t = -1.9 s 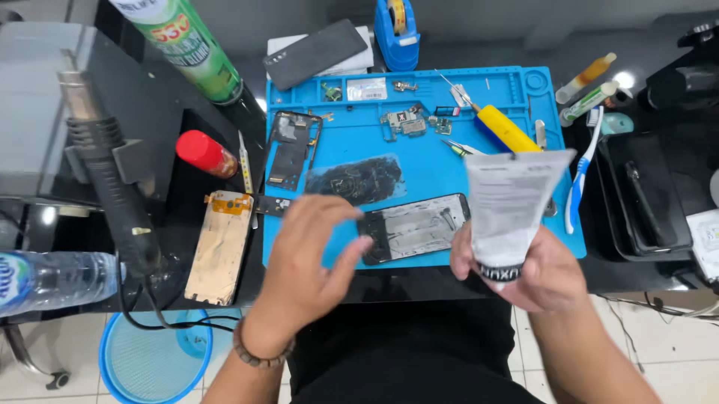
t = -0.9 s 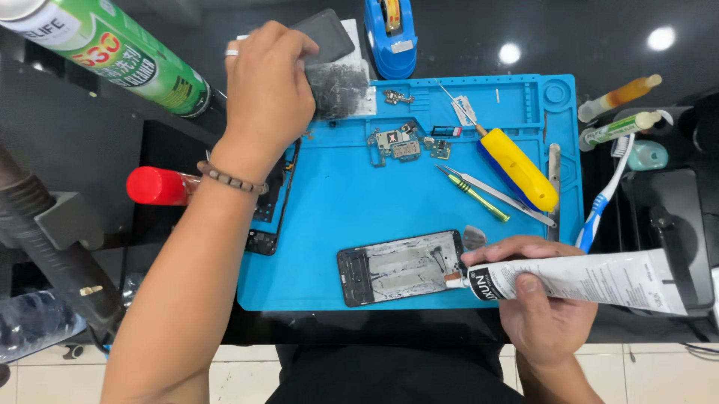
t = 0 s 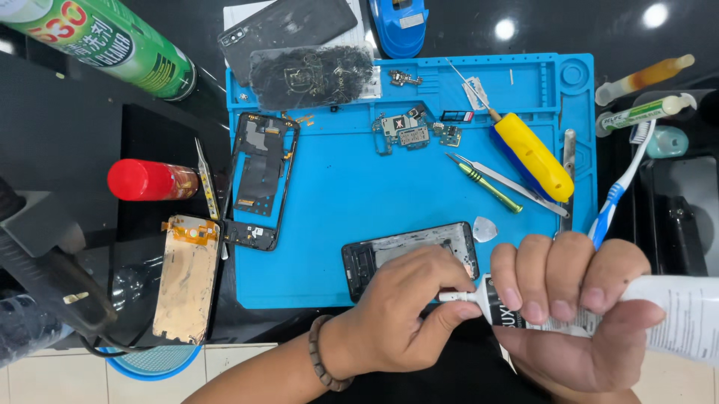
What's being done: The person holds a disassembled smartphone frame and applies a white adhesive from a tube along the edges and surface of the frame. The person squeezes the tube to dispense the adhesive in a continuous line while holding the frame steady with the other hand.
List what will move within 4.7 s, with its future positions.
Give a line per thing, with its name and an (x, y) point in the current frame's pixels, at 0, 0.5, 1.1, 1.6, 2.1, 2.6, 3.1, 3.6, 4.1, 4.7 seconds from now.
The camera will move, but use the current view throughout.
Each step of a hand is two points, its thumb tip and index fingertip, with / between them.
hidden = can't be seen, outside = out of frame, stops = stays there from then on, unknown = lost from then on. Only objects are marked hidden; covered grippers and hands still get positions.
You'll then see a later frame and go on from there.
white and black adhesive tube: (607, 310) (652, 318) outside outside outside (689, 269) (516, 297) (452, 279) (662, 260) (653, 262)
phone frame with grey metal plate: (409, 258) (409, 258) (409, 258) (409, 258) (415, 268) (440, 304) (434, 304) (419, 317) (444, 310) (472, 345)
small white tube cap: (452, 296) hidden hidden (370, 142) stops
left hand: (471, 309)/(470, 291) (489, 300)/(473, 344) (412, 265)/(400, 288) (377, 167)/(358, 142) (453, 272)/(435, 261) (442, 252)/(450, 228) (393, 264)/(473, 227) (378, 261)/(457, 228) (412, 247)/(459, 208) (434, 302)/(494, 241)
right hand: (648, 310)/(589, 311) outside/(654, 333) outside outside outside/(717, 248) outside (447, 264)/(459, 225) (427, 237)/(423, 226) outside (711, 263)/(711, 255)

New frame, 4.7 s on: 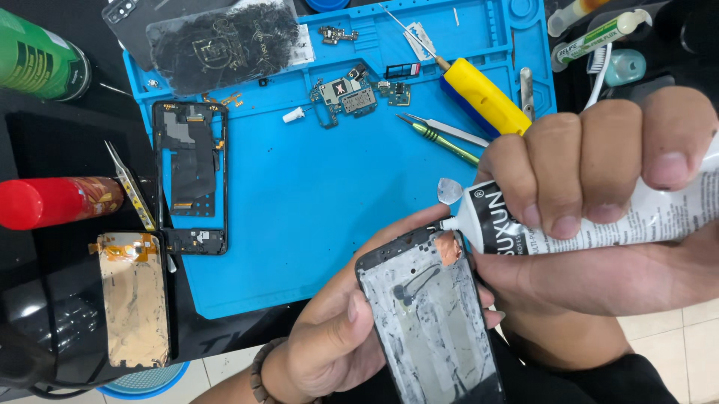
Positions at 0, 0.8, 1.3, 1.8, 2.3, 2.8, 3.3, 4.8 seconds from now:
white and black adhesive tube: (601, 211) (608, 220) (594, 222) (593, 227) (594, 233) (612, 229) (608, 243) (607, 245)
phone frame with grey metal plate: (433, 323) (434, 325) (429, 326) (428, 323) (428, 327) (422, 332) (409, 323) (403, 314)
left hand: (364, 297)/(442, 207) (367, 288)/(444, 210) (365, 282)/(441, 208) (363, 280)/(440, 206) (363, 285)/(437, 207) (358, 280)/(435, 213) (341, 259)/(436, 230) (338, 256)/(435, 243)
right hand: (667, 203)/(666, 193) (702, 228)/(656, 213) (692, 225)/(652, 222) (682, 240)/(634, 225) (707, 251)/(635, 226) (558, 303)/(629, 209) (651, 279)/(655, 246) (500, 256)/(568, 234)

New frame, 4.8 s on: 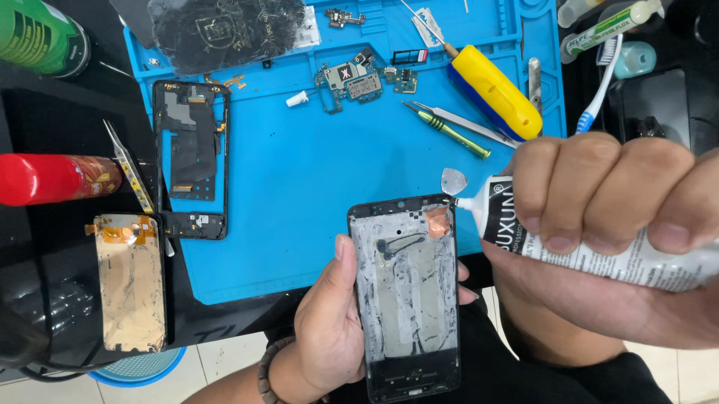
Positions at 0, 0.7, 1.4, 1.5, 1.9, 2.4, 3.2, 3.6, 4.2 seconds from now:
white and black adhesive tube: (612, 236) (607, 231) (588, 209) (587, 191) (490, 154) (438, 178) (428, 178) (432, 178) (435, 179)
phone frame with grey metal plate: (407, 299) (405, 296) (385, 279) (366, 261) (334, 234) (327, 236) stops
left hand: (341, 240)/(439, 230) (339, 238)/(439, 228) (313, 241)/(404, 209) (295, 233)/(373, 188) (335, 218)/(311, 161) (326, 216)/(295, 160) (325, 209)/(301, 162) stops
right hand: (504, 246)/(573, 224) (531, 281)/(632, 234) (684, 247)/(616, 212) (688, 213)/(608, 178) (532, 152)/(450, 110) (388, 180)/(386, 146) (378, 169)/(382, 147) (382, 169)/(384, 147) (386, 169)/(388, 150)

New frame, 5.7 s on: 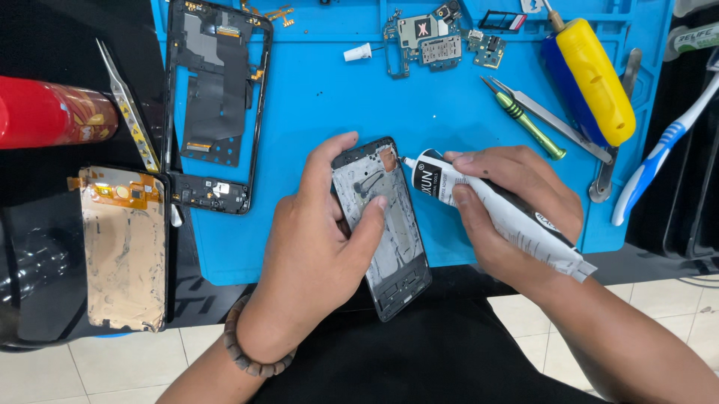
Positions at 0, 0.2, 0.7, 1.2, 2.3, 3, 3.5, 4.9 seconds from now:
white and black adhesive tube: (500, 215) (498, 218) (499, 225) (505, 225) (503, 233) (496, 237) (505, 241) (501, 255)
right hand: (451, 183)/(461, 163) (452, 187)/(461, 168) (448, 200)/(459, 171) (448, 206)/(463, 175) (450, 212)/(465, 187) (450, 213)/(460, 192) (452, 220)/(464, 197) (457, 232)/(467, 213)

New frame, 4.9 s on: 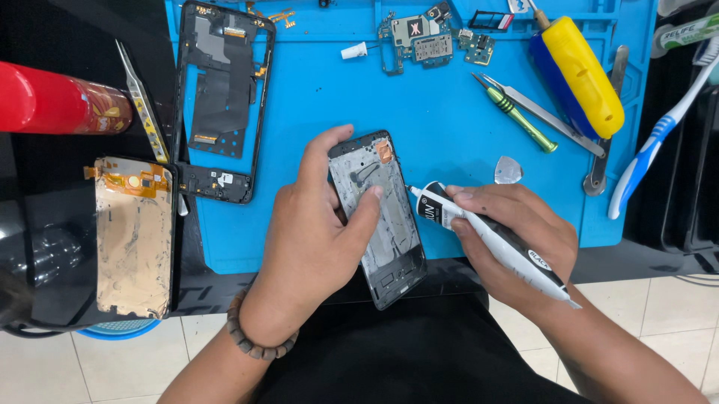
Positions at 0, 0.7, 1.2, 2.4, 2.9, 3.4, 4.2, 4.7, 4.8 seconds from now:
white and black adhesive tube: (492, 240) (495, 257) (496, 273) (506, 314) (507, 333) (536, 316) (495, 251) (496, 255) (497, 257)
phone frame with grey metal plate: (376, 219) (378, 220) (378, 222) (382, 224) (380, 225) (365, 216) (340, 171) stops
left hand: (379, 189)/(352, 128) (378, 189)/(353, 130) (381, 189)/(353, 130) (381, 189)/(351, 127) (381, 190)/(352, 128) (359, 184)/(331, 123) (330, 139)/(297, 87) stops
right hand: (450, 219)/(458, 199) (453, 237)/(461, 218) (454, 249)/(463, 229) (462, 291)/(469, 268) (462, 304)/(475, 282) (482, 300)/(504, 266) (445, 235)/(455, 206) stops

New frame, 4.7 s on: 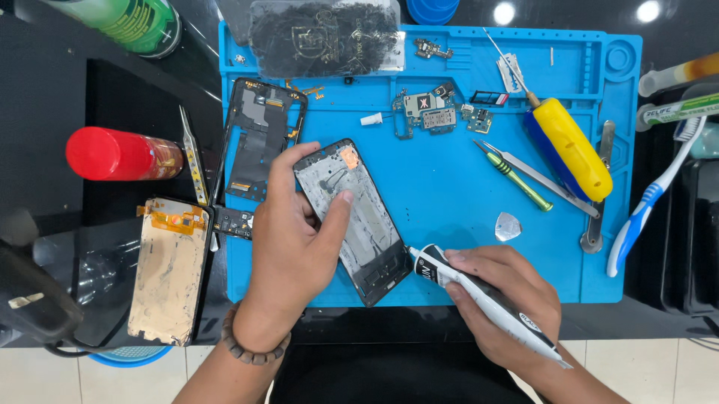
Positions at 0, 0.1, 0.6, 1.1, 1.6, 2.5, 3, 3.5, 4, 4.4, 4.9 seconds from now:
white and black adhesive tube: (490, 303) (491, 305) (485, 310) (482, 307) (498, 326) (559, 291) (534, 258) (515, 245) (514, 241) (507, 248) (512, 261)
phone frame with grey metal plate: (353, 222) (354, 222) (357, 230) (358, 231) (355, 225) (336, 232) (349, 243) (358, 256) (359, 256) stops
left hand: (348, 195)/(320, 150) (347, 195)/(321, 150) (345, 195)/(320, 150) (346, 196)/(320, 151) (346, 200)/(318, 154) (303, 226)/(256, 198) (347, 281)/(281, 201) (367, 304)/(303, 217) (369, 304)/(310, 217) (374, 304)/(311, 218) (378, 303)/(315, 221)
right hand: (446, 285)/(453, 258) (448, 285)/(453, 260) (451, 293)/(451, 264) (447, 297)/(451, 269) (458, 303)/(462, 279) (505, 274)/(512, 240) (482, 246)/(497, 203) (469, 229)/(478, 192) (467, 226)/(478, 190) (464, 227)/(474, 197) (469, 236)/(478, 209)

